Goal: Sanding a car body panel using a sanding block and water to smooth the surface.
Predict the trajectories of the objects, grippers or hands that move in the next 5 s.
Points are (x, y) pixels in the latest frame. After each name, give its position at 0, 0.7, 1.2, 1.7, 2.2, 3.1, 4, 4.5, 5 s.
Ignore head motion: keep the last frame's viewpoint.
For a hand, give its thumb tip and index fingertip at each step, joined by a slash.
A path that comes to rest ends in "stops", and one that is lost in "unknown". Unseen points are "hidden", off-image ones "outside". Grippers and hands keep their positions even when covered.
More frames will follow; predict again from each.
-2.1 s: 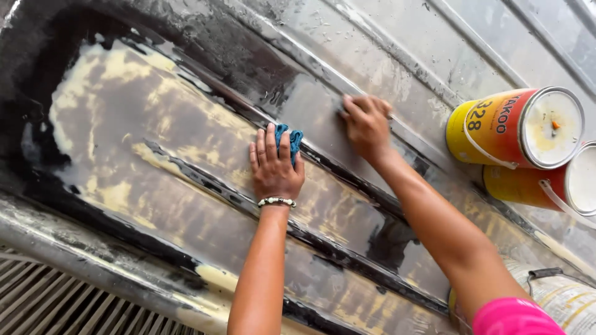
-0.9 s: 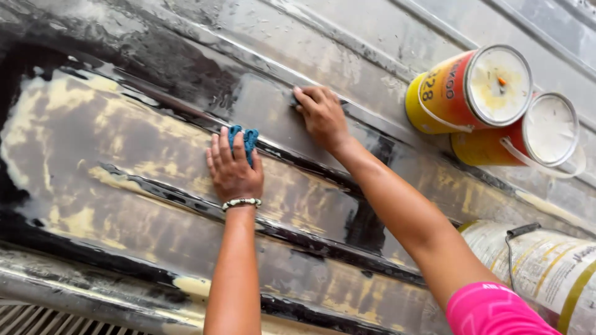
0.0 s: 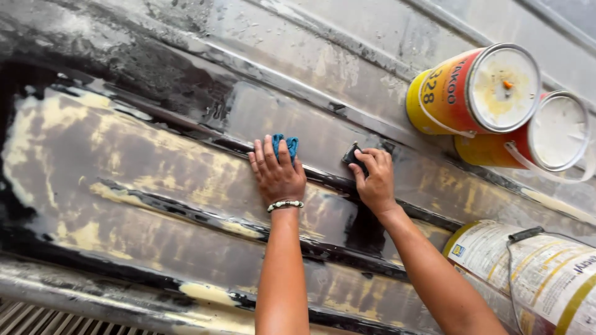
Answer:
small dark sanding block: (355, 158) (318, 115) (353, 138) (380, 147) (369, 134) (334, 102) (357, 121) (366, 137) (361, 121)
right hand: (351, 165)/(357, 154) (323, 124)/(321, 108) (353, 143)/(352, 126) (378, 152)/(377, 137) (366, 136)/(367, 123) (344, 111)/(343, 97) (359, 130)/(358, 114) (367, 146)/(368, 131) (359, 136)/(362, 121)

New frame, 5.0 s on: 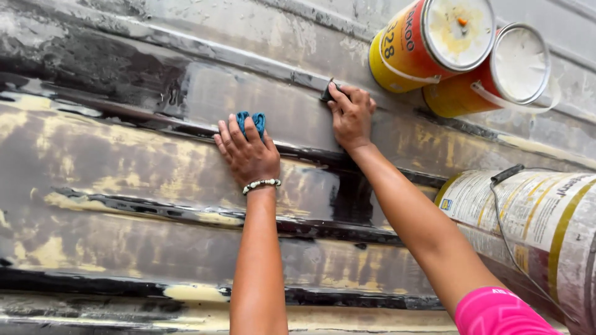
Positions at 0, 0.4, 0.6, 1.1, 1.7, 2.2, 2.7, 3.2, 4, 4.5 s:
blue cloth: (250, 125) (258, 121) (261, 122) (261, 122) (258, 124) (269, 119) (279, 124) (556, 308) outside outside
small dark sanding block: (329, 93) (316, 100) (362, 117) (320, 81) (320, 99) (340, 111) (366, 174) outside hidden hidden
left hand: (264, 131)/(247, 118) (270, 126)/(254, 113) (271, 130)/(255, 117) (271, 129)/(256, 115) (270, 133)/(252, 119) (275, 134)/(256, 119) (286, 136)/(279, 115) (579, 323)/(547, 296) outside outside
right hand: (330, 109)/(330, 93) (319, 108)/(317, 92) (358, 123)/(357, 108) (323, 89)/(320, 74) (322, 106)/(319, 90) (337, 118)/(333, 109) (370, 177)/(370, 162) outside outside outside

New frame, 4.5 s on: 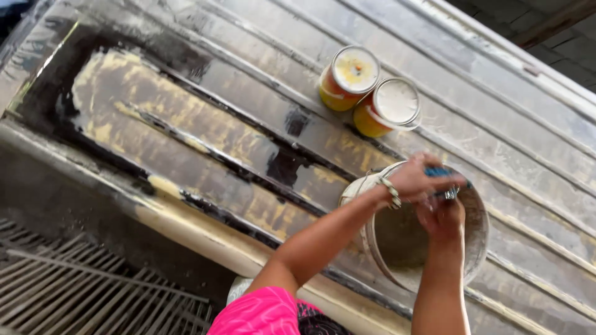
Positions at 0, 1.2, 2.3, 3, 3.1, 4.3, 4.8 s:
blue cloth: (441, 177) (289, 121) (245, 81) (210, 61) (190, 55) (256, 130) (230, 116)
small dark sanding block: hidden (306, 130) (303, 121) (303, 120) (304, 121) (308, 122) (272, 118)
left hand: (457, 182)/(437, 167) (296, 134)/(297, 121) (232, 79)/(225, 65) (210, 64)/(208, 53) (190, 57)/(186, 52) (256, 138)/(256, 117) (236, 123)/(217, 101)
right hand: (447, 185)/(431, 181) (304, 138)/(308, 128) (300, 128)/(303, 117) (301, 126)/(305, 116) (302, 126)/(305, 116) (305, 127)/(308, 115) (271, 122)/(271, 114)

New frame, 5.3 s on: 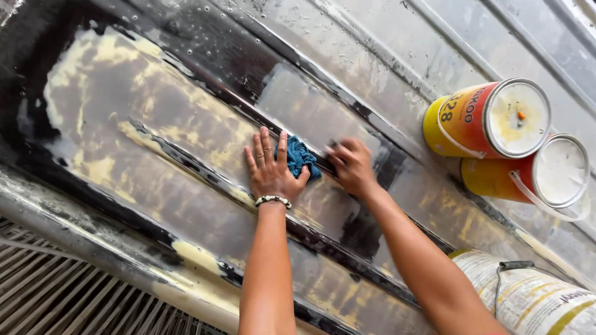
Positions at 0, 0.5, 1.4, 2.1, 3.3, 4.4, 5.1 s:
blue cloth: (299, 157) (296, 152) (288, 155) (297, 155) (299, 149) (299, 141) (302, 146)
small dark sanding block: (333, 152) (307, 128) (274, 110) (272, 101) (280, 105) (299, 110) (373, 171)
left hand: (304, 165)/(280, 126) (301, 165)/(277, 127) (307, 162)/(266, 125) (312, 158)/(272, 125) stops
right hand: (331, 155)/(332, 153) (312, 141)/(317, 141) (280, 123)/(279, 120) (272, 108)/(273, 103) (278, 110)/(279, 107) (304, 128)/(302, 124) (370, 178)/(367, 172)

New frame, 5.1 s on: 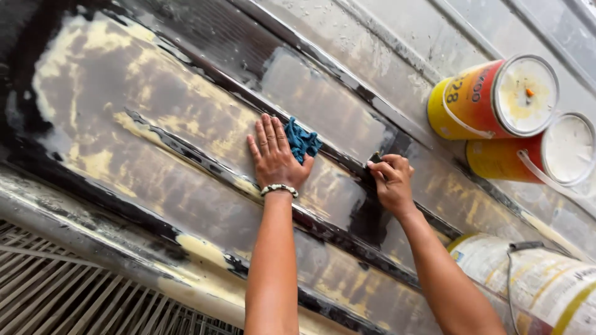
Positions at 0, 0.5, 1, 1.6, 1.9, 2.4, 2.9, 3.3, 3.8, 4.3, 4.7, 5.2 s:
blue cloth: (302, 140) (304, 143) (299, 150) (303, 148) (301, 139) (314, 161) (310, 158) (305, 158) (310, 162) (304, 161) stops
small dark sanding block: (374, 163) (358, 156) (327, 146) (387, 181) (382, 155) (384, 178) (377, 138) (379, 147) (383, 166) (368, 132) (362, 122) (359, 121)
left hand: (306, 154)/(272, 118) (306, 158)/(271, 120) (308, 162)/(275, 124) (309, 160)/(276, 122) (310, 157)/(277, 125) (324, 167)/(283, 141) (319, 165)/(280, 141) stops
right hand: (372, 170)/(368, 165) (354, 162)/(355, 160) (330, 151)/(330, 146) (383, 186)/(382, 181) (379, 164)/(381, 164) (383, 185)/(381, 181) (374, 151)/(375, 148) (376, 157)/(380, 146) (376, 174)/(376, 166) (370, 140)/(374, 132) (364, 136)/(370, 117) (363, 134)/(367, 115)

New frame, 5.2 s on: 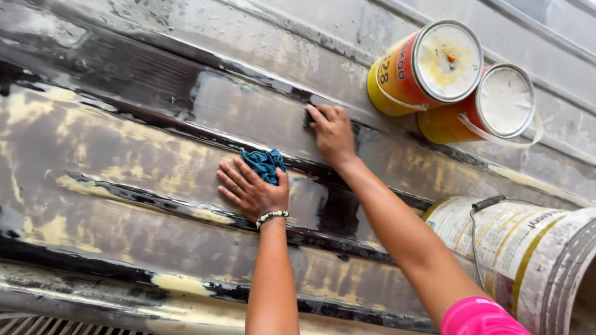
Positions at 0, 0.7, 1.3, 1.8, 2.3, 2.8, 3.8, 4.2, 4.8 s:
small dark sanding block: (310, 116) (327, 128) (297, 117) (330, 138) (337, 163) (302, 159) (318, 167) (307, 164) (316, 162)
right hand: (318, 127)/(315, 109) (331, 134)/(328, 115) (301, 125)/(297, 108) (332, 142)/(329, 125) (330, 167)/(331, 152) (299, 164)/(299, 150) (315, 171)/(317, 157) (304, 169)/(307, 155) (310, 165)/(312, 152)

